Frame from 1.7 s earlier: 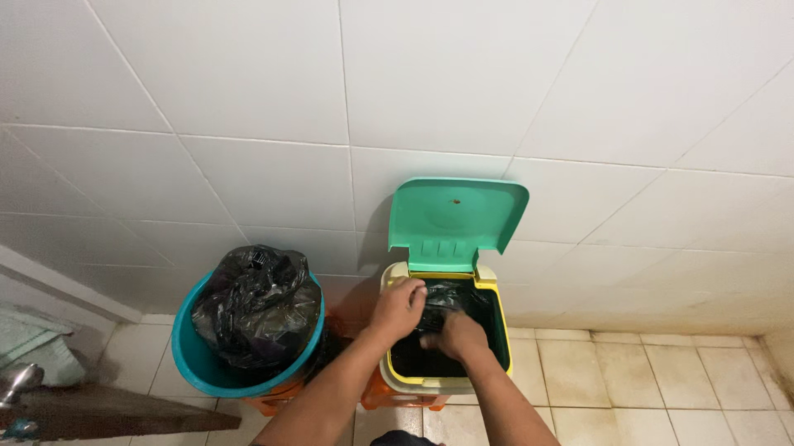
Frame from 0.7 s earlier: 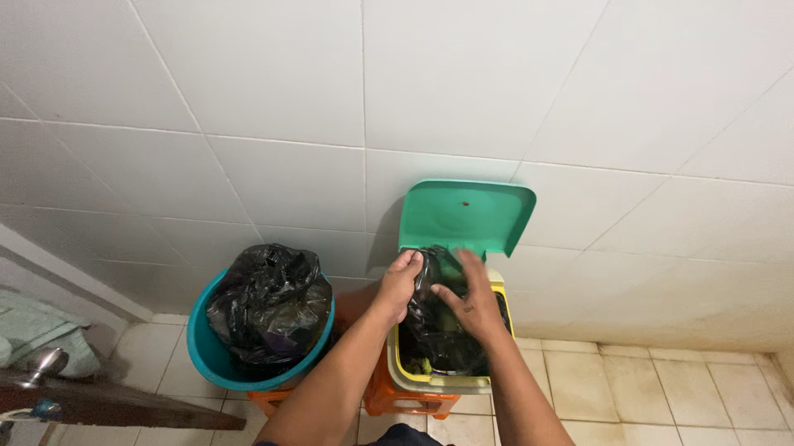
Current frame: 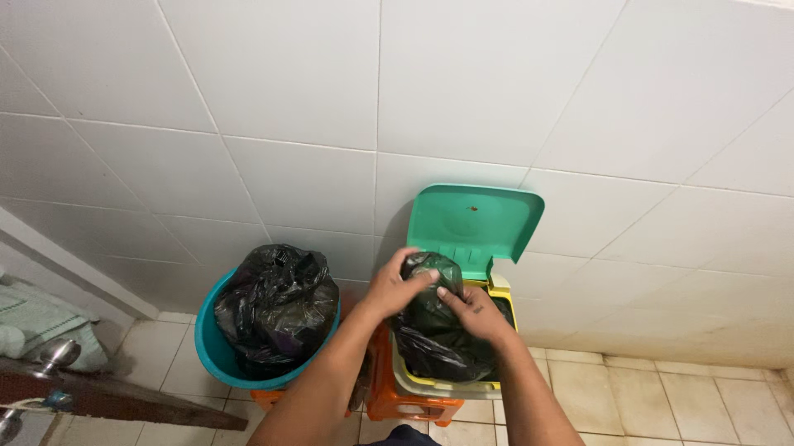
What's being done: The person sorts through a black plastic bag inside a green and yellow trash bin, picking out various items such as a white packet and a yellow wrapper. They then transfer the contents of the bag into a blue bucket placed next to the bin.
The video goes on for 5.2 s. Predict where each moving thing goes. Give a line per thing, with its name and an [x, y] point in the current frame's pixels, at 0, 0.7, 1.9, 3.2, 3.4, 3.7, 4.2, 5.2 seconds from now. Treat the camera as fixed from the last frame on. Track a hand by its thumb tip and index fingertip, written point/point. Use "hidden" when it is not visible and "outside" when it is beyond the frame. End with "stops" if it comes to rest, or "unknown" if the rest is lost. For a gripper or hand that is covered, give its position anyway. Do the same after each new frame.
small black plastic bag: [442, 325] [448, 313] [419, 330] [416, 310] [412, 320] [396, 300] [404, 300] [398, 310]
left hand: [433, 274]/[420, 249] [419, 260]/[424, 269] [425, 265]/[423, 274] [424, 304]/[392, 248] [413, 301]/[407, 301] [390, 268]/[388, 267] [385, 266]/[393, 271] [395, 273]/[398, 285]
right hand: [441, 292]/[435, 302] [449, 276]/[463, 265] [436, 271]/[439, 251] [429, 271]/[419, 273] [423, 271]/[418, 270] [404, 308]/[400, 295] [426, 297]/[430, 288] [412, 283]/[416, 276]

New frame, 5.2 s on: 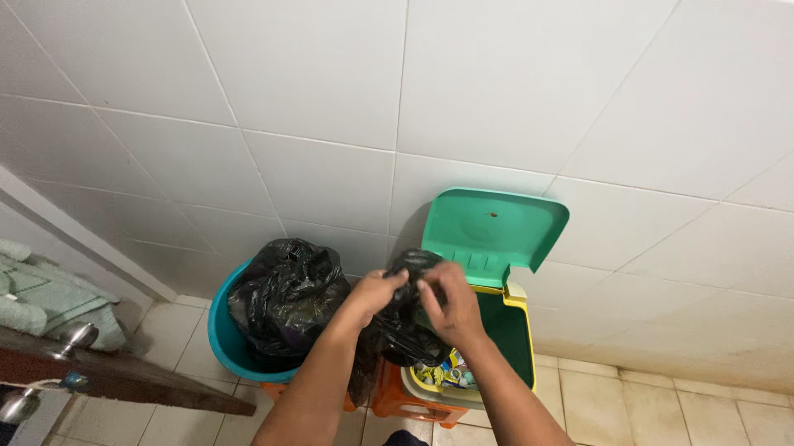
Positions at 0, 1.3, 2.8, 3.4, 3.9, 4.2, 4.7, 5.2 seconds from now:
small black plastic bag: [407, 312] [419, 323] [413, 319] [422, 321] [424, 323] [408, 329] [418, 328] [424, 319]
left hand: [405, 274]/[408, 286] [414, 280]/[412, 250] [404, 299]/[394, 271] [415, 303]/[404, 272] [416, 305]/[406, 273] [413, 302]/[404, 275] [411, 301]/[406, 277] [414, 300]/[403, 269]
right hand: [422, 286]/[427, 279] [423, 284]/[428, 269] [432, 348]/[428, 288] [460, 310]/[463, 309] [458, 303]/[463, 301] [424, 325]/[431, 314] [439, 306]/[448, 283] [455, 308]/[468, 287]

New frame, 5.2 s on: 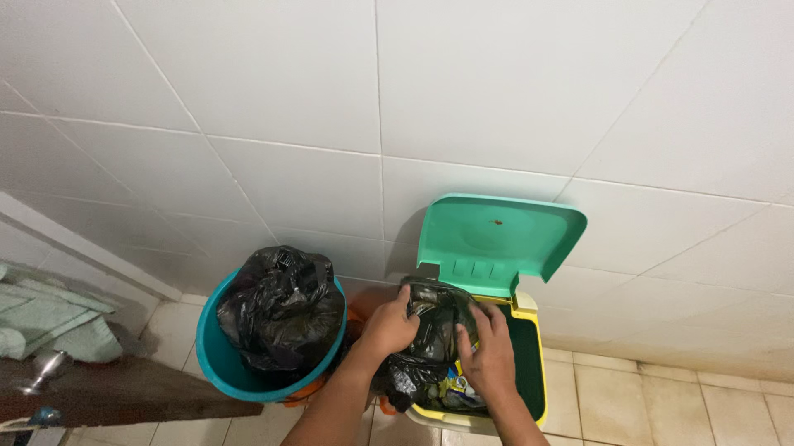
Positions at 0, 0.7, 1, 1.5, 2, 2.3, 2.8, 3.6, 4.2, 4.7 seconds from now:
small black plastic bag: [426, 339] [419, 338] [422, 338] [422, 337] [426, 340] [427, 334] [428, 339] [425, 345] [431, 353] [431, 355]
left hand: [415, 316]/[402, 281] [415, 317]/[401, 282] [414, 318]/[402, 285] [417, 321]/[404, 287] [420, 326]/[405, 294] [417, 326]/[404, 293] [411, 328]/[397, 295] [409, 328]/[397, 296] [402, 321]/[398, 289] [396, 319]/[391, 286]
right hand: [459, 328]/[473, 304] [423, 347]/[447, 311] [450, 331]/[456, 318] [461, 347]/[465, 344] [424, 318]/[426, 318] [424, 322]/[426, 322] [461, 328]/[464, 330] [506, 323]/[510, 308] [393, 334]/[397, 326] [391, 344]/[395, 333]

